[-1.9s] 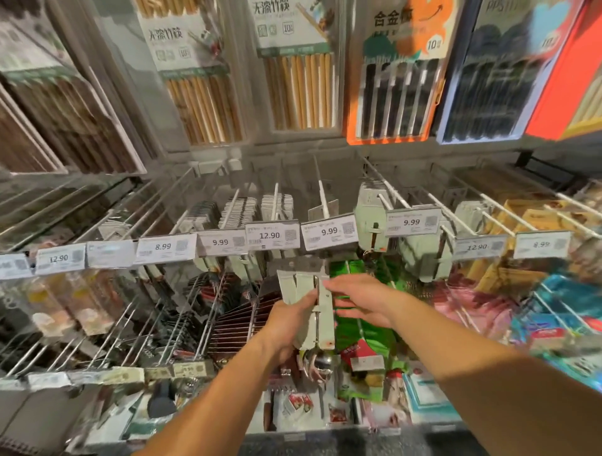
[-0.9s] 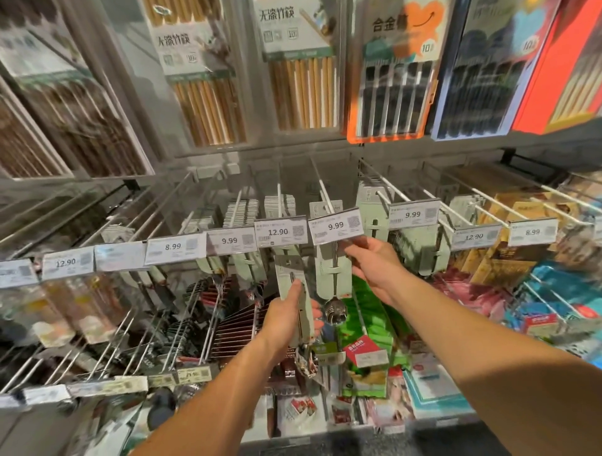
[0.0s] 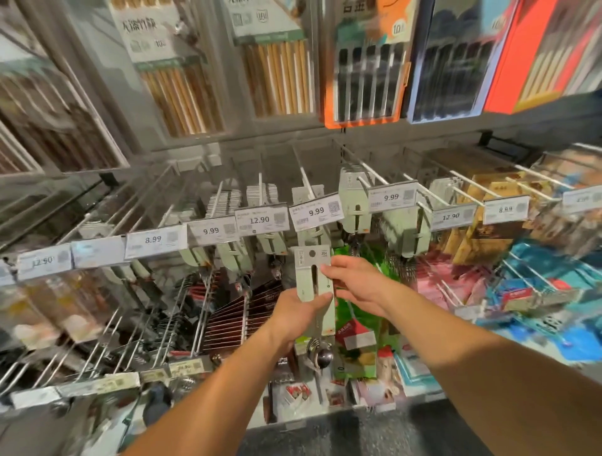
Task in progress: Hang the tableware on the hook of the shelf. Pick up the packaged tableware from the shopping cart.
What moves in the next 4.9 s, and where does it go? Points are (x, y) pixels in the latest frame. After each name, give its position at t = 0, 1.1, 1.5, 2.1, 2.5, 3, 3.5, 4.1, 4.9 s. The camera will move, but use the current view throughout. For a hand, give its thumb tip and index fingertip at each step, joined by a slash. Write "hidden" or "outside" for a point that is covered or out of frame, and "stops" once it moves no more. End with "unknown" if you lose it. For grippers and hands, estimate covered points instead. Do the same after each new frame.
carded steel spoon: (315, 293) (325, 253) (321, 244) (307, 201) (316, 230) (316, 230) hidden hidden hidden
left hand: (329, 295)/(330, 291) (313, 251)/(310, 276) (308, 243)/(311, 268) (310, 253)/(312, 259) (331, 279)/(333, 281) (457, 349)/(455, 367) outside unknown
right hand: (319, 270)/(313, 266) (325, 225)/(318, 213) (329, 228)/(334, 220) (322, 215)/(317, 225) (334, 264)/(327, 266) (483, 352)/(483, 361) unknown

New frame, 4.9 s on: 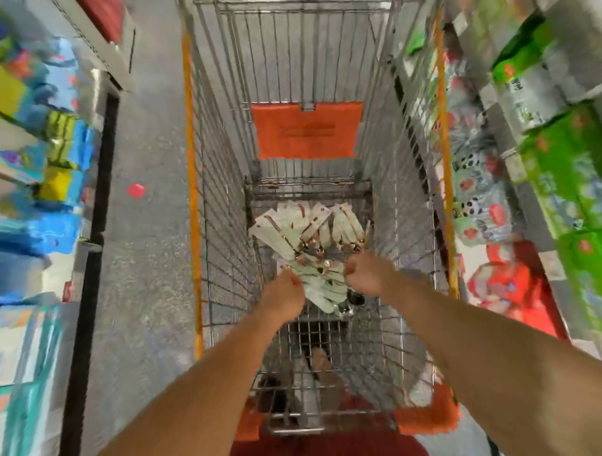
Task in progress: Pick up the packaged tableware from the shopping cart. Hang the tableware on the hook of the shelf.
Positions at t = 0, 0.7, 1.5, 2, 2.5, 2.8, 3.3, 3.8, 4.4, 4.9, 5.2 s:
small carded steel spoon: (316, 224) (316, 224) (316, 224) (323, 217) (321, 214) (324, 220) hidden hidden outside outside hidden
carded steel fork: hidden hidden (301, 214) (305, 223) (306, 227) (310, 214) (315, 197) (249, 228) outside outside hidden
carded steel fork: (275, 236) (275, 233) (288, 224) (293, 224) (293, 228) (290, 215) (289, 197) (216, 221) outside outside hidden
left hand: (297, 283)/(303, 294) (279, 250)/(274, 248) (293, 232)/(288, 228) (299, 236)/(289, 228) (299, 227)/(294, 231) (316, 205)/(297, 211) (313, 196)/(310, 190) (238, 221)/(242, 216) outside unknown
right hand: (351, 278)/(347, 280) (293, 243)/(300, 232) (293, 240)/(306, 229) (312, 231)/(326, 228) (322, 221)/(322, 220) (320, 207)/(317, 210) (310, 182)/(306, 190) (252, 203)/(245, 216) outside outside unknown

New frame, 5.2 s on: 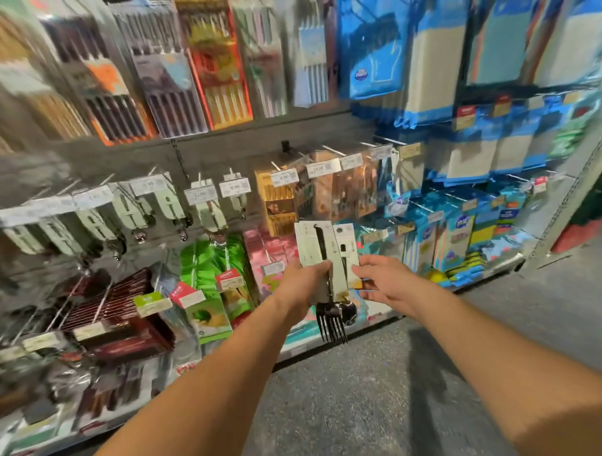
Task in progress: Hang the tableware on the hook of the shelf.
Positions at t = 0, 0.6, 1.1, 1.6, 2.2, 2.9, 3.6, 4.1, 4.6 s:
small carded steel spoon: (346, 263) (262, 248) (250, 217) (244, 213) (237, 190) stops
carded steel fork: (325, 273) (217, 251) (218, 233) (224, 227) (219, 228) (184, 275) (211, 228) (220, 232) (209, 221)
carded steel fork: (306, 259) (205, 246) (207, 231) (215, 224) (208, 231) (162, 274) (163, 253) (174, 241) (176, 241)
left hand: (331, 269)/(333, 262) (222, 254)/(218, 254) (220, 232)/(215, 236) (226, 224)/(220, 226) (223, 228)/(220, 229) (171, 256)/(167, 273) (168, 247)/(169, 253) (179, 237)/(180, 236) (179, 235)/(181, 238)
right hand: (355, 271)/(353, 266) (266, 250)/(266, 249) (253, 215)/(257, 217) (252, 210)/(251, 208) (226, 218)/(232, 231) (190, 270)/(198, 268) (217, 226)/(221, 225) (228, 230)/(229, 232) (215, 218)/(219, 220)

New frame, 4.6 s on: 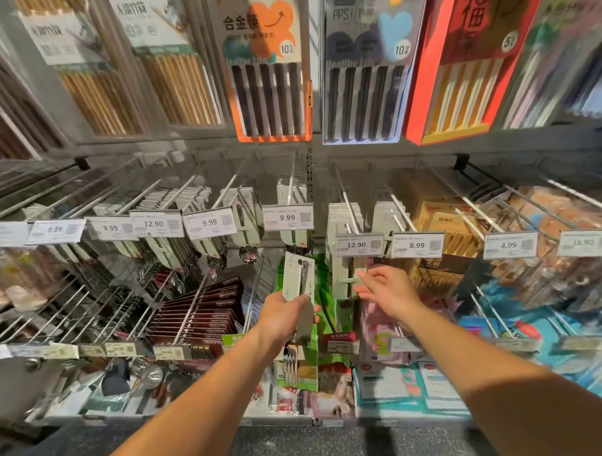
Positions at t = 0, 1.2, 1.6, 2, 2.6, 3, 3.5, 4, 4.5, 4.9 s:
carded steel fork: (348, 275) (352, 280) (355, 276) (349, 279) (349, 264) (345, 249) (343, 229) hidden hidden hidden
carded steel fork: (299, 301) (302, 303) (301, 301) (311, 266) (301, 276) (292, 295) (347, 298) (353, 281) (351, 276) (346, 256)
left hand: (306, 294)/(306, 295) (310, 298)/(310, 297) (307, 295)/(308, 295) (340, 275)/(331, 268) (309, 288)/(314, 287) (299, 296)/(304, 295) (349, 303)/(349, 303) (341, 269)/(341, 286) (338, 257)/(339, 277) (329, 249)/(333, 250)
right hand: (359, 275)/(361, 276) (364, 274)/(364, 281) (365, 276)/(366, 280) (359, 269)/(360, 281) (358, 270)/(387, 264) (354, 272)/(360, 275) (356, 285)/(357, 282) (366, 271)/(368, 269) (364, 264)/(367, 255) (370, 268)/(371, 271)

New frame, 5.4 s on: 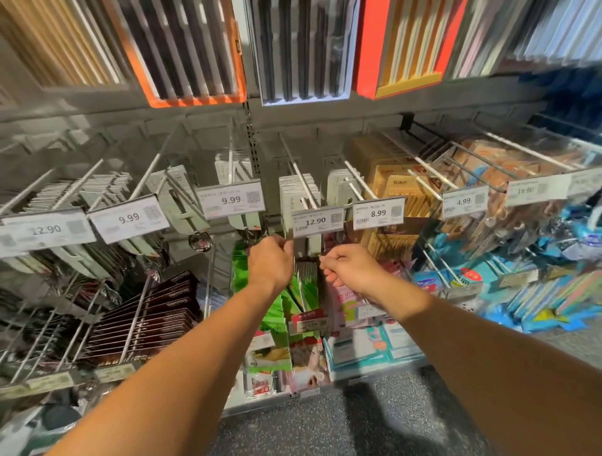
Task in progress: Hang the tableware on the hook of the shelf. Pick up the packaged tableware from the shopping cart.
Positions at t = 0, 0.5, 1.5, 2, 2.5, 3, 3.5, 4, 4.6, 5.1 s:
left hand: (286, 238)/(288, 243) (341, 368)/(340, 382) unknown
right hand: (321, 258)/(321, 266) (373, 358)/(371, 361) unknown

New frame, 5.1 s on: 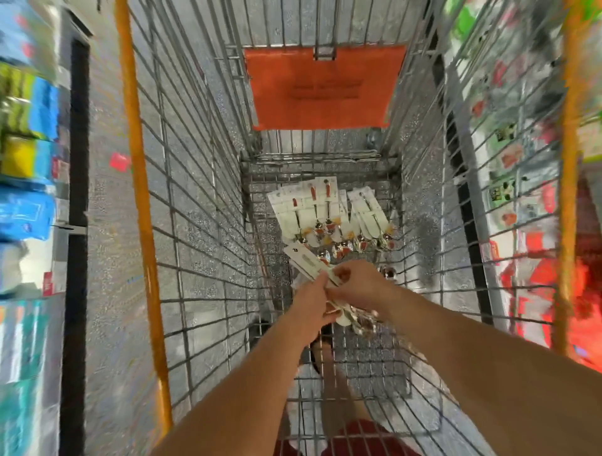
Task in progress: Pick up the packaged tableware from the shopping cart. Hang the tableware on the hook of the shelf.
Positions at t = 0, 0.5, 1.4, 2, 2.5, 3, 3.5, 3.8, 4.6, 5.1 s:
small carded steel fork: (318, 270) (327, 196) hidden hidden hidden hidden hidden hidden hidden hidden
bunch of small carded forks: (310, 276) (297, 197) hidden hidden hidden hidden hidden hidden hidden hidden
left hand: (325, 279)/(336, 283) (333, 200)/(339, 216) unknown
right hand: (320, 296)/(330, 289) (318, 187)/(333, 197) unknown

